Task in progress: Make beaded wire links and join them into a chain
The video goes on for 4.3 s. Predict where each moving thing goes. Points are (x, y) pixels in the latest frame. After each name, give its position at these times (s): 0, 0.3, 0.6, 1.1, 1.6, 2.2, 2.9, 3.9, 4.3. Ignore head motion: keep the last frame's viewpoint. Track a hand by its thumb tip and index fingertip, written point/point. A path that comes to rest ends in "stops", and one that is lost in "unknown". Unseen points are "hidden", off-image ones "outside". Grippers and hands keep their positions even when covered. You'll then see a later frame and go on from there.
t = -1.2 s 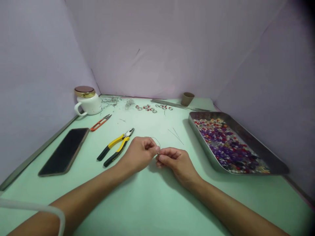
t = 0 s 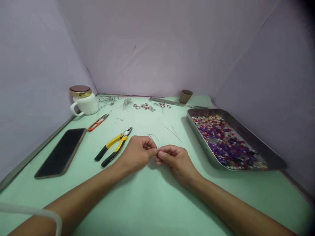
thin wire link with bead: (158, 150) (159, 150) (159, 151) (159, 150) (158, 151) (153, 167) (156, 166) (159, 151) (158, 152)
left hand: (156, 150)/(157, 153) (157, 152)/(158, 156) (158, 153)/(159, 157) (156, 152)/(158, 157) (144, 150)/(144, 154) (145, 158)/(144, 162) (157, 154)/(155, 157) (153, 150)/(151, 155) (154, 149)/(150, 155)
right hand: (158, 153)/(158, 152) (160, 152)/(159, 154) (161, 152)/(160, 154) (159, 152)/(159, 153) (157, 154)/(159, 157) (155, 174)/(156, 177) (155, 172)/(158, 175) (159, 152)/(161, 154) (159, 154)/(159, 157)

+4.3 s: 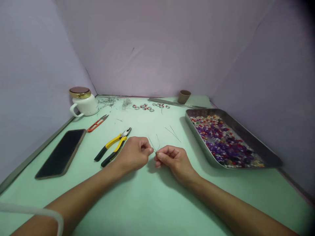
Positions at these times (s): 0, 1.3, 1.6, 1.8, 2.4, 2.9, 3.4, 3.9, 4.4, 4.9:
thin wire link with bead: (156, 151) (156, 151) (157, 151) (157, 151) (156, 156) (156, 159) (158, 163) (157, 161) (157, 160) (158, 158)
left hand: (152, 149)/(149, 155) (154, 153)/(155, 158) (154, 154)/(155, 158) (155, 154)/(155, 157) (155, 159)/(151, 157) (155, 160)/(152, 159) (156, 158)/(153, 161) (156, 155)/(155, 154) (155, 156)/(161, 155) (153, 150)/(156, 149)
right hand: (157, 154)/(158, 156) (156, 153)/(156, 154) (155, 153)/(157, 154) (156, 153)/(157, 154) (158, 158)/(157, 159) (158, 161)/(158, 162) (157, 165)/(160, 167) (158, 164)/(158, 164) (158, 164)/(157, 163) (158, 161)/(158, 161)

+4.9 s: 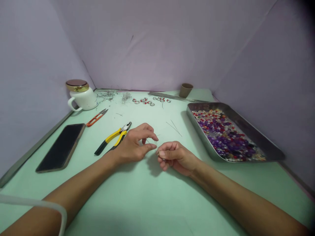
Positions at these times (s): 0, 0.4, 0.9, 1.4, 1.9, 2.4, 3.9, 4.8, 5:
thin wire link with bead: (158, 152) (160, 143) (159, 144) (158, 142) (161, 139) (158, 149) (158, 145) (159, 142) (159, 142)
left hand: (153, 144)/(156, 142) (154, 151)/(155, 155) (156, 145)/(158, 150) (156, 143)/(158, 148) (160, 152)/(163, 151) (156, 150)/(157, 153) (156, 148)/(157, 151) (159, 145)/(158, 147) (159, 146)/(158, 146)
right hand: (159, 155)/(159, 155) (162, 143)/(161, 143) (160, 145)/(159, 144) (162, 143)/(159, 141) (165, 138)/(164, 136) (160, 148)/(157, 135) (161, 149)/(159, 150) (159, 144)/(160, 145) (159, 145)/(160, 146)

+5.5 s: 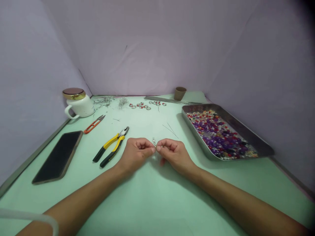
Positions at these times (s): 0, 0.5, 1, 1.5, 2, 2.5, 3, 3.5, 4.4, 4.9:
thin wire link with bead: (155, 146) (150, 141) (157, 147) (157, 148) (157, 149) (157, 152) (158, 154) (156, 148) (155, 146) (156, 143)
left hand: (156, 150)/(154, 151) (152, 144)/(151, 147) (157, 151)/(155, 152) (157, 153)/(155, 157) (156, 153)/(154, 157) (157, 155)/(153, 158) (154, 160)/(152, 162) (154, 155)/(152, 158) (154, 149)/(155, 152) (156, 145)/(154, 147)
right hand: (157, 148)/(157, 150) (165, 143)/(160, 132) (160, 151)/(158, 152) (160, 153)/(158, 155) (159, 153)/(159, 156) (159, 154)/(160, 157) (160, 156)/(161, 161) (158, 149)/(157, 150) (156, 149)/(156, 151) (158, 143)/(156, 145)

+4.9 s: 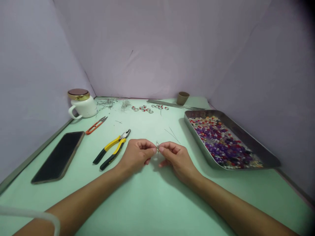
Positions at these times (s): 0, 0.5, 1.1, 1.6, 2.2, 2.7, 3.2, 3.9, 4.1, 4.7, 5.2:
left hand: (158, 150)/(156, 152) (158, 145)/(156, 149) (159, 151)/(158, 151) (158, 152)/(157, 152) (155, 152)/(155, 154) (157, 153)/(157, 156) (157, 153)/(156, 155) (156, 144)/(156, 148) (158, 144)/(157, 149) (160, 148)/(159, 152) (155, 143)/(153, 147)

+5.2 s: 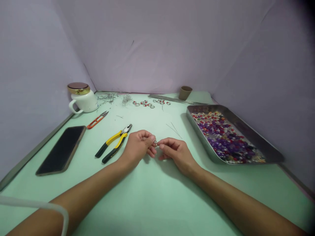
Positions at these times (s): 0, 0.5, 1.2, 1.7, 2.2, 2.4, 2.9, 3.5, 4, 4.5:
thin wire link with bead: (155, 143) (158, 143) (159, 145) (158, 146) (157, 154) (158, 153) (160, 152) (160, 154) (154, 138) (157, 145)
left hand: (157, 137)/(155, 141) (159, 146)/(157, 148) (159, 150)/(156, 151) (157, 151)/(155, 151) (155, 159)/(153, 156) (157, 156)/(154, 156) (160, 158)/(156, 155) (159, 159)/(156, 157) (155, 140)/(152, 142) (160, 145)/(153, 149)
right hand: (160, 145)/(158, 146) (160, 144)/(159, 147) (161, 148)/(162, 150) (165, 144)/(162, 142) (163, 153)/(156, 152) (164, 152)/(158, 152) (167, 151)/(160, 153) (166, 150)/(159, 152) (177, 131)/(173, 126) (164, 146)/(162, 150)

